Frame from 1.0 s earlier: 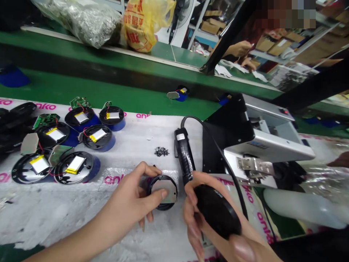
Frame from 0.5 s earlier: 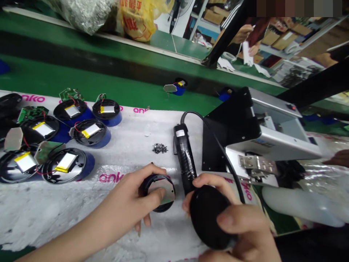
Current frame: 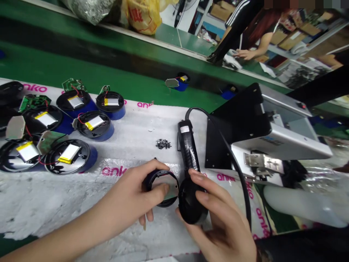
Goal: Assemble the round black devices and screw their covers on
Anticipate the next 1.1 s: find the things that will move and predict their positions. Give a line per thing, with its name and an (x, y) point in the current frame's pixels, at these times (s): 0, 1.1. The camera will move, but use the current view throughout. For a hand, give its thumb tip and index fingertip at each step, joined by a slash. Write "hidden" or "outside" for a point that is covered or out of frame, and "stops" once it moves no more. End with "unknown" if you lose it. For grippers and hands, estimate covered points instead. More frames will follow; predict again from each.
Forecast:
round blue-black device with circuit board: (163, 187) (150, 187)
round black cover: (191, 199) (162, 192)
left hand: (171, 186)/(173, 174) (149, 194)/(172, 176)
right hand: (192, 213)/(193, 195) (167, 206)/(152, 178)

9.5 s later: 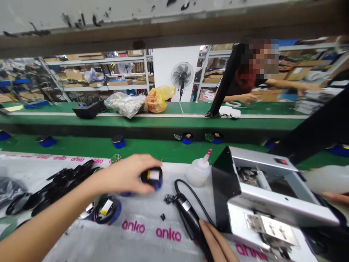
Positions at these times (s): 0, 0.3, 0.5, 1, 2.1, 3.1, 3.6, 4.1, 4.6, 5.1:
round blue-black device with circuit board: (152, 178) (170, 255) (170, 253) (162, 253) (166, 250) (167, 250) (167, 250) (163, 254) (162, 255) (167, 254)
black electric screwdriver: hidden (197, 228) (212, 244) stops
small black plastic piece: hidden hidden hidden hidden hidden hidden (147, 226) (147, 235) (150, 237) hidden
left hand: (153, 188)/(164, 171) outside/(180, 232) (158, 213)/(163, 206) (164, 204)/(169, 200) (151, 212)/(155, 219) (149, 205)/(150, 203) (149, 234)/(147, 218) (149, 242)/(151, 228) (154, 245)/(152, 229) (165, 255)/(165, 220)

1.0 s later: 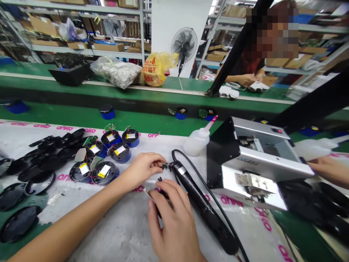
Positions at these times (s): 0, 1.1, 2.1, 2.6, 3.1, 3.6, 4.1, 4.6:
small black plastic piece: hidden hidden hidden (148, 184) (148, 191) (151, 192) hidden hidden
left hand: (161, 169)/(167, 166) (150, 174)/(155, 179) (149, 168)/(150, 166) (149, 190)/(148, 178) (149, 197)/(152, 185) (154, 198)/(153, 186) (167, 204)/(165, 179) (168, 223)/(175, 191)
right hand: (156, 202)/(149, 195) (164, 190)/(157, 176) (167, 190)/(158, 176) (164, 195)/(158, 186) (163, 199)/(156, 191) (165, 201)/(156, 193) (175, 214)/(169, 191) (179, 227)/(178, 205)

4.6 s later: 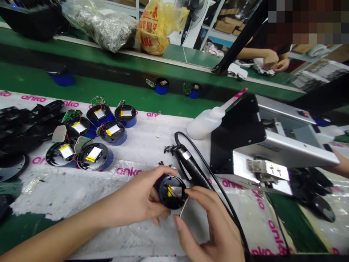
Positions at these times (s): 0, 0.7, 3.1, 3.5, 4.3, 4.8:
round blue-black device with circuit board: (171, 191) (173, 191) hidden (182, 193) (180, 193) (178, 193)
round black cover: hidden hidden (227, 236) (222, 222) (247, 224) (205, 211)
left hand: (173, 211)/(180, 177) (175, 190)/(179, 176) unknown
right hand: (184, 214)/(186, 193) (175, 201)/(172, 184) (215, 243)/(209, 208) (224, 238)/(224, 201) (244, 234)/(239, 199) (190, 223)/(207, 192)

